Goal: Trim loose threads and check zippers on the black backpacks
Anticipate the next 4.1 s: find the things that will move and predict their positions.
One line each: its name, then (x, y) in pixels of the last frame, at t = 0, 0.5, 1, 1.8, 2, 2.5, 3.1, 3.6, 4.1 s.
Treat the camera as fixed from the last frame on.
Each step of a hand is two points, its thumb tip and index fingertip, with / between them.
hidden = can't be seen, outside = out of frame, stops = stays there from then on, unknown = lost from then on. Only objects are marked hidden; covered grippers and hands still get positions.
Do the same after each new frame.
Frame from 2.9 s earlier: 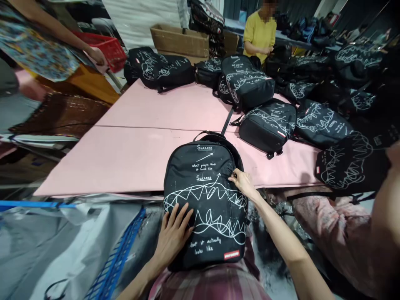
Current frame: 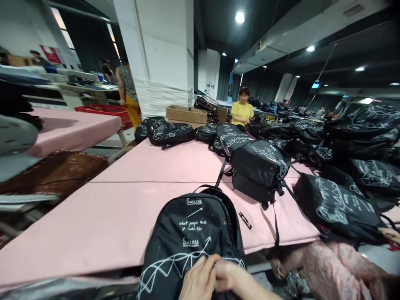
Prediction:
black backpack with white scribble print: (193, 248) (196, 267) (197, 278) outside outside (198, 295) (197, 296) (195, 296) (192, 291)
small black thread snips: (245, 220) (244, 219) (253, 232) outside outside hidden hidden hidden hidden
left hand: (213, 273)/(220, 263) (190, 193)/(189, 190) outside (177, 280)/(185, 273) (190, 270)/(194, 271) (181, 276)/(186, 277) (159, 277)/(172, 268) (166, 270)/(174, 266) (165, 266)/(169, 271)

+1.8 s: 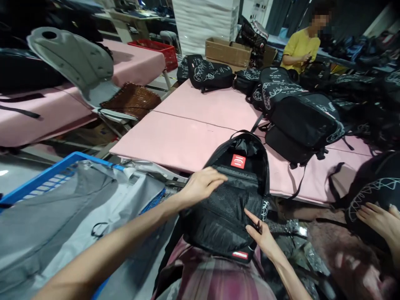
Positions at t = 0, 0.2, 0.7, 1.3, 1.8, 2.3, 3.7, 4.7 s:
black backpack with white scribble print: (226, 198) (228, 202) (228, 199) (226, 199) (225, 199) (225, 194) (229, 195) (228, 173)
small black thread snips: (257, 227) (262, 233) hidden hidden hidden hidden (277, 198) hidden
left hand: (220, 181)/(224, 181) (224, 183)/(227, 186) (218, 185)/(220, 187) (203, 181)/(211, 180) (207, 179)/(212, 179) (207, 176)/(209, 180) (269, 190)/(269, 190) unknown
right hand: (246, 227)/(243, 211) (254, 231)/(249, 214) (229, 168)/(226, 165) (237, 175)/(237, 176) (239, 168)/(234, 167) (255, 152)/(251, 151) (269, 197)/(271, 200) (264, 200)/(267, 205)

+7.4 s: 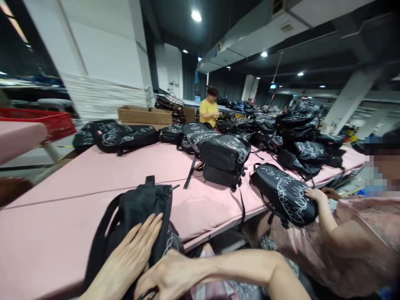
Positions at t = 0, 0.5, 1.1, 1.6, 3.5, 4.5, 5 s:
black backpack with white scribble print: (138, 233) (138, 233) (141, 267) (140, 264) (149, 246) (158, 267) (156, 268)
small black thread snips: (149, 293) (167, 287) outside outside (188, 266) (155, 267) (166, 266)
right hand: outside outside/(161, 288) outside outside (185, 253)/(157, 253) (160, 260)/(156, 259) (159, 277)/(161, 279)

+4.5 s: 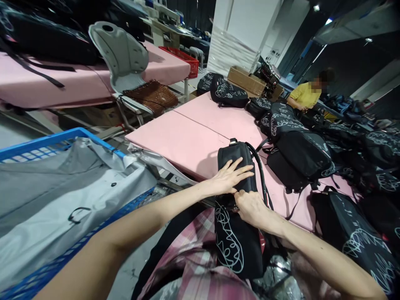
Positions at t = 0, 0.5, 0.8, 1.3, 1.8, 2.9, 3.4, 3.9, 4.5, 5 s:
black backpack with white scribble print: (239, 208) (241, 209) (254, 210) (268, 206) (266, 204) (338, 199) (299, 179) (296, 178) (292, 188) (303, 190)
small black thread snips: (236, 206) (249, 215) (276, 236) hidden hidden hidden (334, 200) (373, 203) (340, 177) (335, 170)
left hand: (235, 190)/(254, 174) (241, 190)/(253, 177) (246, 234)/(244, 228) (261, 254)/(258, 259) (259, 250)/(255, 255) (311, 212)/(329, 179) (291, 202)/(304, 183) (292, 204)/(303, 185) (302, 157)/(303, 162) (354, 153)/(346, 157)
right hand: (241, 205)/(237, 201) (243, 217)/(245, 220) (260, 237)/(266, 241) (284, 265)/(275, 270) (281, 264)/(272, 267) unknown

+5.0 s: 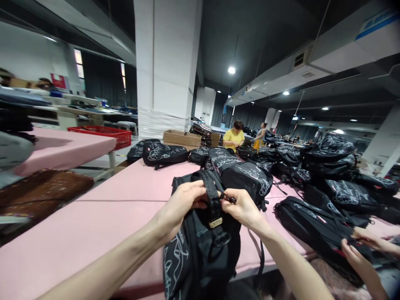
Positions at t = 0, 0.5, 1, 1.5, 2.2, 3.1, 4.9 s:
black backpack with white scribble print: (201, 238) (206, 242) (195, 232) (188, 237) (184, 247) (174, 252) (178, 295)
small black thread snips: (229, 199) (244, 189) (249, 192) (240, 199) (211, 183) (186, 179) (232, 193)
left hand: (214, 189)/(219, 191) (212, 199)/(207, 208) (208, 170)/(209, 168) (216, 234)/(217, 217) (205, 243)/(200, 217) (189, 248)/(191, 237) (173, 193)/(189, 203)
right hand: (223, 203)/(226, 209) (233, 186)/(234, 193) (240, 188)/(243, 197) (234, 199)/(235, 204) (201, 192)/(198, 188) (176, 188)/(187, 191) (216, 201)/(215, 206)

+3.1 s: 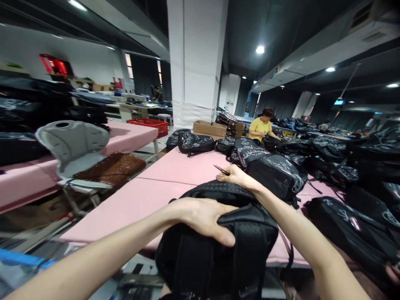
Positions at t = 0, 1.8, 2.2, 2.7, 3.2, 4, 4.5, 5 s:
black backpack with white scribble print: (216, 242) (219, 278) (210, 266) (211, 263) (216, 246) (223, 235) (224, 211) (225, 231)
small black thread snips: (222, 171) (267, 189) (236, 251) (239, 249) (252, 205) (260, 213) (260, 200) (259, 208)
left hand: (232, 243)/(230, 229) (210, 183)/(224, 194) (205, 252)/(212, 259) (203, 244)/(207, 250) (216, 184)/(216, 183) (248, 191)/(240, 191) (249, 245)/(234, 247) (264, 273)/(256, 279)
right hand: (213, 178)/(222, 182) (250, 196)/(247, 200) (229, 256)/(236, 263) (232, 249)/(239, 257) (244, 205)/(245, 208) (256, 212)/(250, 218) (259, 200)/(257, 202) (255, 220)/(252, 224)

